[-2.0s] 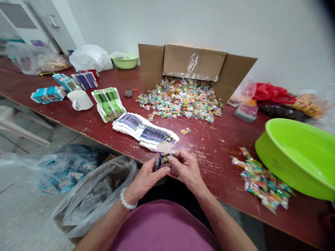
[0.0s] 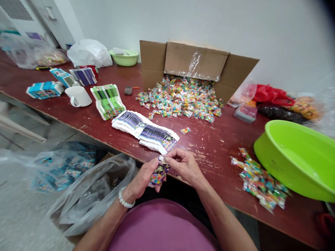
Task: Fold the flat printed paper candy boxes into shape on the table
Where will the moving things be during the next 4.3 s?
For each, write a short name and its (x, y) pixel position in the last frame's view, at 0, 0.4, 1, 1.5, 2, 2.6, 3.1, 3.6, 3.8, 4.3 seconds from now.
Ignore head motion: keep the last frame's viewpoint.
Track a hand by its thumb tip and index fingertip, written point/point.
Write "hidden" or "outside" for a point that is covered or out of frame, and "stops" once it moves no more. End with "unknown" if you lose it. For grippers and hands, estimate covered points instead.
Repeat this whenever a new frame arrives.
purple printed candy box: (159, 174) (161, 174) (156, 167) (160, 168) (159, 177) (155, 174) (157, 174) (154, 175) stops
small clear candy packet: (185, 130) (185, 130) (187, 134) (172, 156) hidden hidden hidden hidden hidden hidden
left hand: (159, 159)/(169, 165) (164, 164)/(167, 157) (156, 160)/(151, 153) (163, 170)/(162, 159) (164, 164)/(170, 163) (158, 155)/(163, 161) (159, 156)/(166, 155) (156, 155)/(164, 156) (159, 157)/(165, 152) (157, 156)/(164, 162)
right hand: (164, 158)/(166, 162) (167, 154)/(166, 156) (186, 132)/(189, 132) (173, 157)/(173, 147) (167, 162)/(164, 152) (161, 165)/(161, 165) (160, 164)/(160, 164) (160, 166)/(159, 166) stops

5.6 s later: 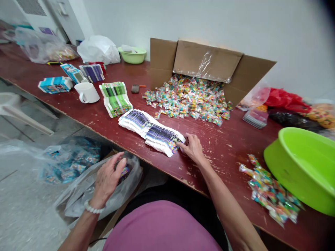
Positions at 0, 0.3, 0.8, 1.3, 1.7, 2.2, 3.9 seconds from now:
purple printed candy box: (175, 144) (177, 143) (171, 178) (170, 171) (172, 167) (169, 177) hidden
left hand: (126, 158)/(127, 153) (140, 158)/(139, 151) (173, 178)/(184, 180) (178, 171)/(178, 175) (172, 168)/(164, 148) (170, 165)/(169, 160) unknown
right hand: (179, 143)/(184, 136) (180, 141)/(187, 139) (178, 157)/(176, 153) (175, 164)/(174, 164) (176, 160)/(181, 152) (175, 164)/(177, 157) (226, 118)/(233, 118)

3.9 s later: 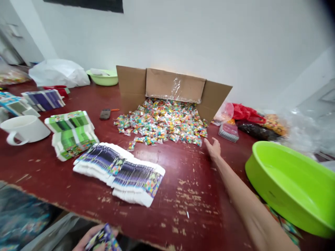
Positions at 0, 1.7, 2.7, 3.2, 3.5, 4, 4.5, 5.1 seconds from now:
bunch of colorful candy packets: (193, 134) (193, 134) (187, 166) (188, 176) (188, 176) (189, 173) (193, 177) (193, 177)
small clear candy packet: hidden hidden hidden hidden (211, 204) (211, 204) (208, 203) (169, 235)
right hand: (205, 139)/(211, 138) (202, 122)/(202, 124) (193, 142)/(190, 137) (191, 127)/(193, 124) (196, 136)/(196, 135) (200, 153)/(198, 148) (213, 204)/(215, 201) outside/(178, 244)

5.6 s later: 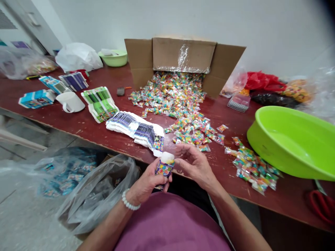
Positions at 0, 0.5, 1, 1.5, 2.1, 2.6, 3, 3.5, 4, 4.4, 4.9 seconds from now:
purple printed candy box: (164, 168) (157, 176) (154, 179) (153, 179) (120, 168) hidden hidden hidden hidden hidden hidden
purple printed candy box: (158, 143) (158, 143) (158, 143) (158, 143) (159, 143) (160, 141) (154, 150) (155, 163) (158, 168) (157, 174) (154, 177)
left hand: (170, 181)/(173, 165) (157, 158)/(169, 166) (152, 155)/(164, 168) (152, 157)/(164, 166) (116, 157)/(121, 157) (142, 162)/(145, 160) (148, 149)/(159, 152) (163, 169)/(163, 171) (156, 168)/(149, 152) (155, 166)/(155, 161) (150, 159)/(162, 160)
right hand: (174, 160)/(175, 151) (167, 162)/(168, 155) (160, 166)/(158, 168) (155, 165)/(159, 167) (156, 151)/(159, 142) (162, 147)/(161, 150) (151, 170)/(150, 170) (157, 159)/(156, 155) (160, 160)/(162, 153) (159, 162)/(162, 152) (158, 164)/(158, 167)

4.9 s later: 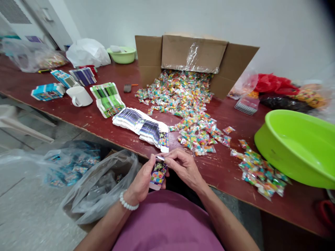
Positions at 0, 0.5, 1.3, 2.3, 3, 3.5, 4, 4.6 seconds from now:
purple printed candy box: (158, 174) (157, 174) (159, 177) (157, 180) (151, 179) (153, 174) (157, 175) (158, 177)
small clear candy packet: (200, 151) (200, 151) (200, 151) (200, 152) (158, 171) hidden hidden hidden
left hand: (157, 155)/(168, 157) (157, 155)/(167, 160) (159, 156)/(169, 165) (162, 177)/(162, 163) (156, 175)/(154, 172) (154, 158)/(164, 158) (158, 158)/(163, 158) (158, 158)/(165, 160)
right hand: (166, 161)/(165, 164) (162, 159)/(161, 161) (163, 162)/(166, 167) (199, 153)/(198, 148) (163, 168)/(159, 168) (163, 164)/(161, 165) (164, 163)/(162, 159) (162, 161)/(161, 161)

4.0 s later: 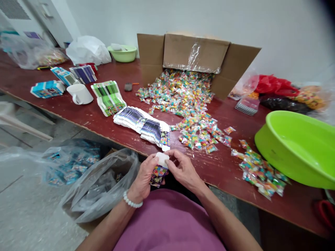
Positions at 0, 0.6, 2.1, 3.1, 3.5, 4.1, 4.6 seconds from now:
purple printed candy box: (165, 138) (165, 138) (165, 139) (160, 165) (158, 173) (158, 164) (164, 162)
left hand: (160, 157)/(165, 157) (160, 157)/(166, 158) (121, 157)/(120, 153) (169, 180)/(165, 179) (169, 181)/(167, 179) (170, 165)/(168, 166) (164, 164)/(159, 149)
right hand: (166, 161)/(163, 158) (164, 160)/(162, 160) (166, 149)/(167, 149) (169, 166)/(162, 161) (167, 169)/(167, 171) (167, 157)/(167, 158) (170, 154)/(169, 150)

